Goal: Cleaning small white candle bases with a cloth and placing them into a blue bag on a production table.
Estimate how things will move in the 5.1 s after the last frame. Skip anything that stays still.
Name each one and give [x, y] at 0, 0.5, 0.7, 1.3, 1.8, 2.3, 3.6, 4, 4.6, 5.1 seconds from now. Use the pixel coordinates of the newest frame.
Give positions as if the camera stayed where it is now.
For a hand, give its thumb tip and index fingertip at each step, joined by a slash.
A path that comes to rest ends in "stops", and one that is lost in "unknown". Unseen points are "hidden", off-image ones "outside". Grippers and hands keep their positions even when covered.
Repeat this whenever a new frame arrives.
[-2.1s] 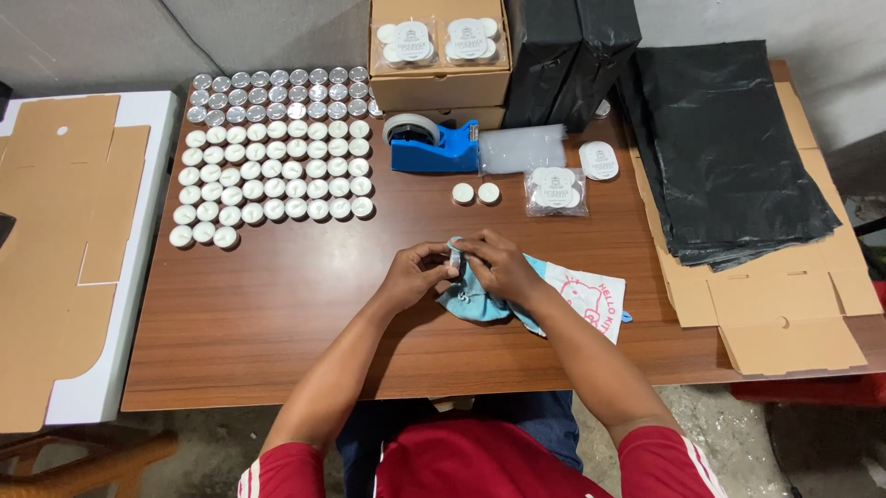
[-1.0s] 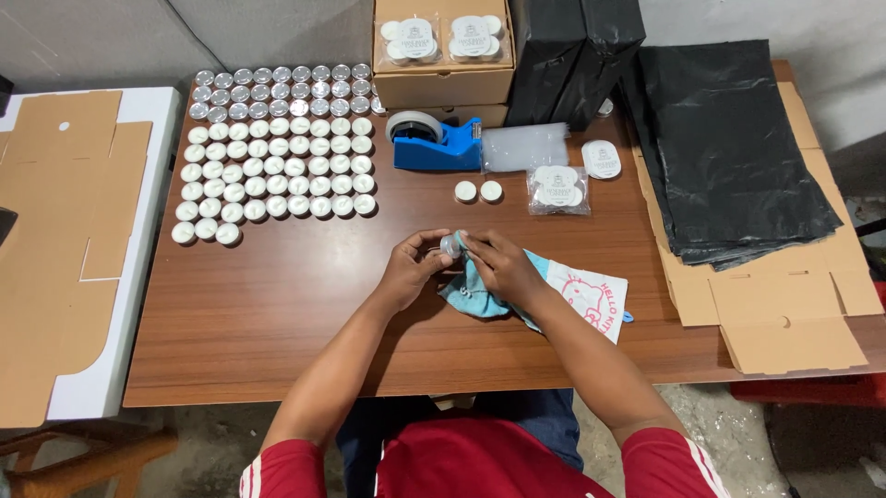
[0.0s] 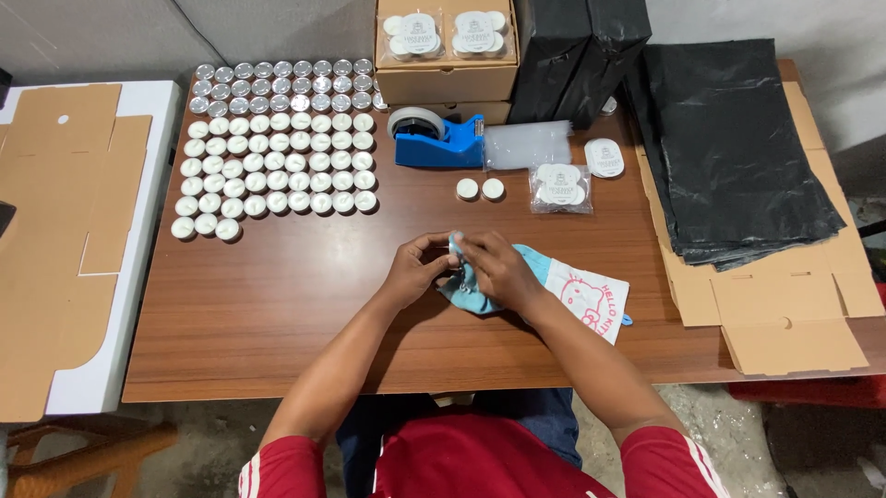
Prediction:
white tealight candle: [454, 245] [452, 253] [456, 254] [451, 256] [454, 251] [449, 244] [445, 232] [427, 205] [441, 189] [442, 192]
left hand: [456, 256]/[455, 234] [455, 252]/[457, 248] [458, 256]/[458, 244] [458, 273]/[450, 239] [461, 272]/[455, 241] [456, 260]/[450, 232] [451, 247]/[443, 216] [432, 212]/[420, 186] [444, 198]/[435, 165] [407, 224]/[400, 206]
right hand: [462, 254]/[456, 244] [465, 253]/[454, 242] [467, 251]/[456, 240] [464, 259]/[450, 251] [468, 245]/[455, 232] [465, 258]/[458, 242] [477, 250]/[464, 233] stops

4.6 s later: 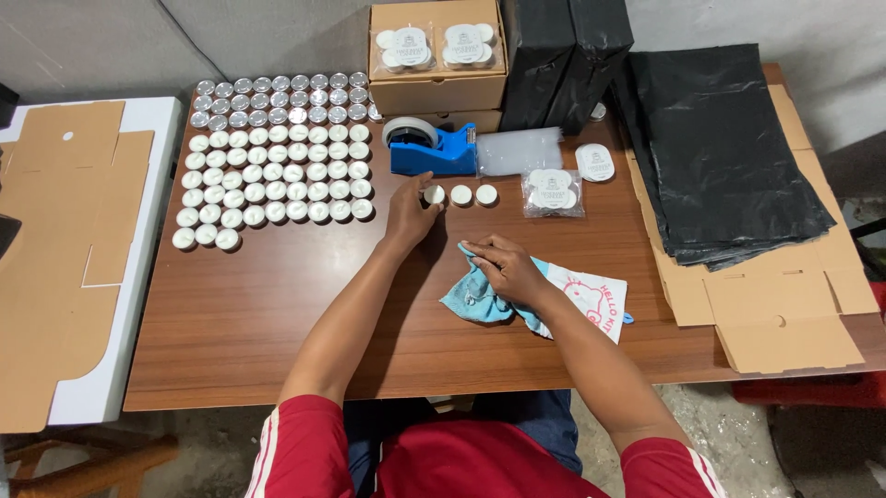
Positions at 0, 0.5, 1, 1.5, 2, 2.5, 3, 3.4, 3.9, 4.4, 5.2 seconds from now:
white tealight candle: [227, 239] [227, 239] [226, 239] [261, 248] [379, 253] [455, 263] [452, 262] [456, 258] stops
left hand: [439, 204]/[429, 172] [402, 231]/[395, 213] [264, 247]/[232, 242] [276, 260]/[269, 263] [389, 267]/[374, 235] [458, 264]/[456, 245] stops

